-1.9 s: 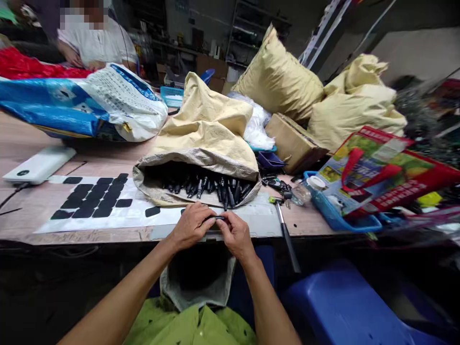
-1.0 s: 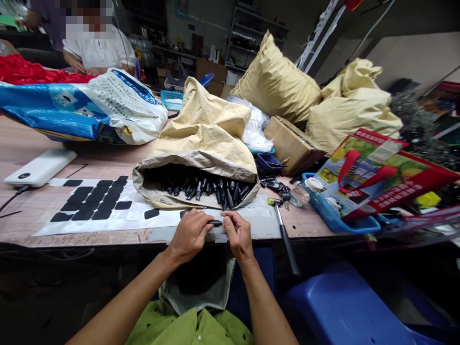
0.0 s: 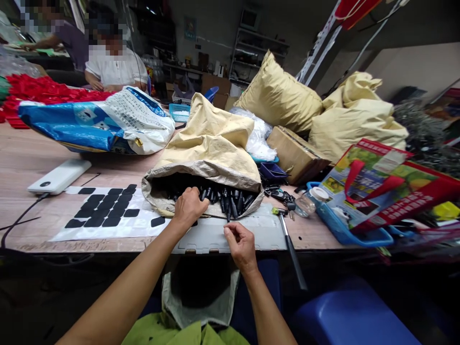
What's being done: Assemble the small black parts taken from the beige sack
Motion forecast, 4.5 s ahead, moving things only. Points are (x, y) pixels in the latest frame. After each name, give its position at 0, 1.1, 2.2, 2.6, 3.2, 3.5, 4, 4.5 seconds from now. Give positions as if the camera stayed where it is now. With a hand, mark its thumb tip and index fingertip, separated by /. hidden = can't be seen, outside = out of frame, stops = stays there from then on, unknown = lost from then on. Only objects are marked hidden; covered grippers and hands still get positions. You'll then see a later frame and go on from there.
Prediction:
small mallet with yellow and black head: (290, 246) (288, 242) (235, 254) (238, 256) (277, 244) (277, 238) stops
left hand: (204, 198)/(200, 194) (217, 231)/(216, 226) (215, 231)/(216, 226) (215, 231)/(216, 226) (213, 231)/(215, 226) (214, 230)/(216, 226) (214, 221)/(211, 231) (214, 221)/(210, 231)
right hand: (226, 229)/(224, 231) (286, 233)/(292, 230) (232, 253)/(228, 233) (236, 252)/(231, 233) (275, 237)/(270, 225) (271, 227)/(266, 216) stops

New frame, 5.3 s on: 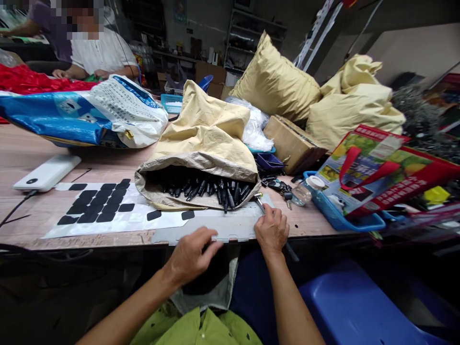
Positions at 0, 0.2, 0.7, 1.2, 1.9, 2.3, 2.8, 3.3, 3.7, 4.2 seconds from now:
small mallet with yellow and black head: (275, 226) (275, 227) (274, 226) (274, 227) (240, 247) (238, 246) (241, 248) (287, 239) (277, 225) (277, 225)
black pen-shaped plastic part: hidden hidden (193, 200) (214, 221) (212, 221) (214, 221) (212, 221) (215, 219) stops
left hand: (217, 241)/(218, 236) (196, 191)/(194, 194) (195, 204)/(191, 204) (216, 225)/(214, 220) (216, 224)/(215, 218) (216, 225)/(215, 220) (216, 224)/(215, 220) (216, 220)/(216, 219) (214, 213)/(214, 220) (214, 213)/(212, 222)
right hand: (265, 217)/(265, 205) (265, 216)/(265, 205) (265, 217)/(265, 205) (263, 212)/(265, 204) (236, 234)/(229, 221) (235, 236)/(227, 221) (239, 237)/(231, 223) (279, 222)/(277, 214) (271, 210)/(271, 203) (270, 210)/(271, 204)

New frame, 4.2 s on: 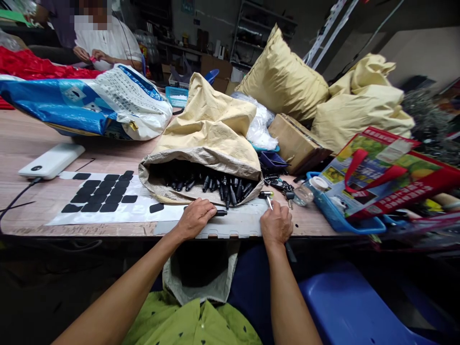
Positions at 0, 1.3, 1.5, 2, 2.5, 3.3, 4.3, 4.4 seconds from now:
small mallet with yellow and black head: (277, 223) (278, 224) (277, 225) (277, 223) (245, 241) (247, 241) (281, 235) (281, 235)
black pen-shaped plastic part: hidden (204, 182) (207, 197) (212, 216) (213, 215) stops
left hand: (216, 209)/(213, 217) (209, 182)/(203, 184) (209, 201)/(204, 201) (215, 219)/(214, 215) (215, 220)/(214, 214) (215, 220)/(214, 215) (215, 214)/(216, 213) (215, 213)/(216, 214)
right hand: (272, 208)/(273, 203) (271, 208)/(273, 202) (270, 208)/(272, 202) (270, 206)/(272, 201) (240, 225)/(233, 212) (242, 226)/(237, 212) (221, 218)/(222, 214) (222, 218)/(223, 214)

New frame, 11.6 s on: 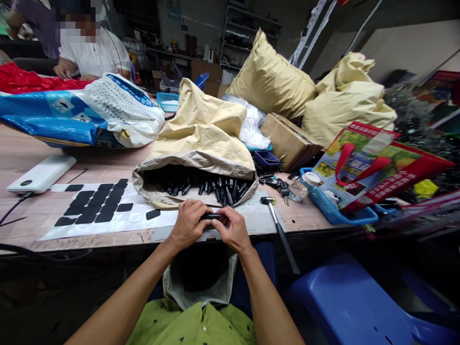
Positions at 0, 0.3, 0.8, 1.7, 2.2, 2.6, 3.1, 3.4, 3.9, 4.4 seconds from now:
small mallet with yellow and black head: (281, 233) (281, 233) (281, 233) (281, 233) (281, 233) (281, 233) (282, 233) (284, 235) (243, 246) (229, 248)
black pen-shaped plastic part: hidden hidden hidden hidden hidden (171, 197) (211, 219) stops
left hand: (211, 218)/(213, 213) (212, 218)/(213, 214) (209, 220)/(212, 220) (202, 274)/(204, 262) (181, 189)/(175, 190) (174, 201)/(168, 201) (209, 223)/(208, 217) (213, 222)/(211, 218) stops
right hand: (214, 221)/(214, 217) (215, 220)/(214, 216) (214, 218)/(214, 223) (224, 215)/(219, 217) (221, 216)/(218, 218) (220, 217)/(217, 219) (274, 221)/(279, 221) (278, 227)/(280, 225) (238, 245)/(235, 223) (227, 245)/(221, 224)

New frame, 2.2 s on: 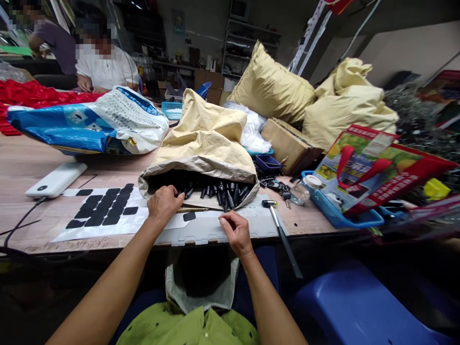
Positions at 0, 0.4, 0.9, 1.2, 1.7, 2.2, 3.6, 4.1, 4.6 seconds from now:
small mallet with yellow and black head: (282, 236) (282, 236) (283, 236) (286, 238) (244, 248) (230, 251) (272, 234) stops
black pen-shaped plastic part: hidden (174, 200) (212, 222) (215, 223) (215, 221) (215, 222) (214, 216) (208, 214) (211, 222)
left hand: (184, 193)/(178, 194) (177, 204)/(171, 204) (211, 226)/(210, 220) (214, 225)/(213, 221) (215, 225)/(214, 220) (215, 225)/(212, 221) (212, 217)/(214, 214) (209, 215)/(208, 213) (211, 225)/(209, 221)
right hand: (222, 219)/(219, 221) (221, 219)/(218, 221) (276, 224)/(280, 224) (279, 230)/(281, 228) (238, 247)/(235, 225) (228, 247)/(222, 226) (217, 215)/(213, 219) (210, 222)/(209, 219) (216, 227)/(215, 224)

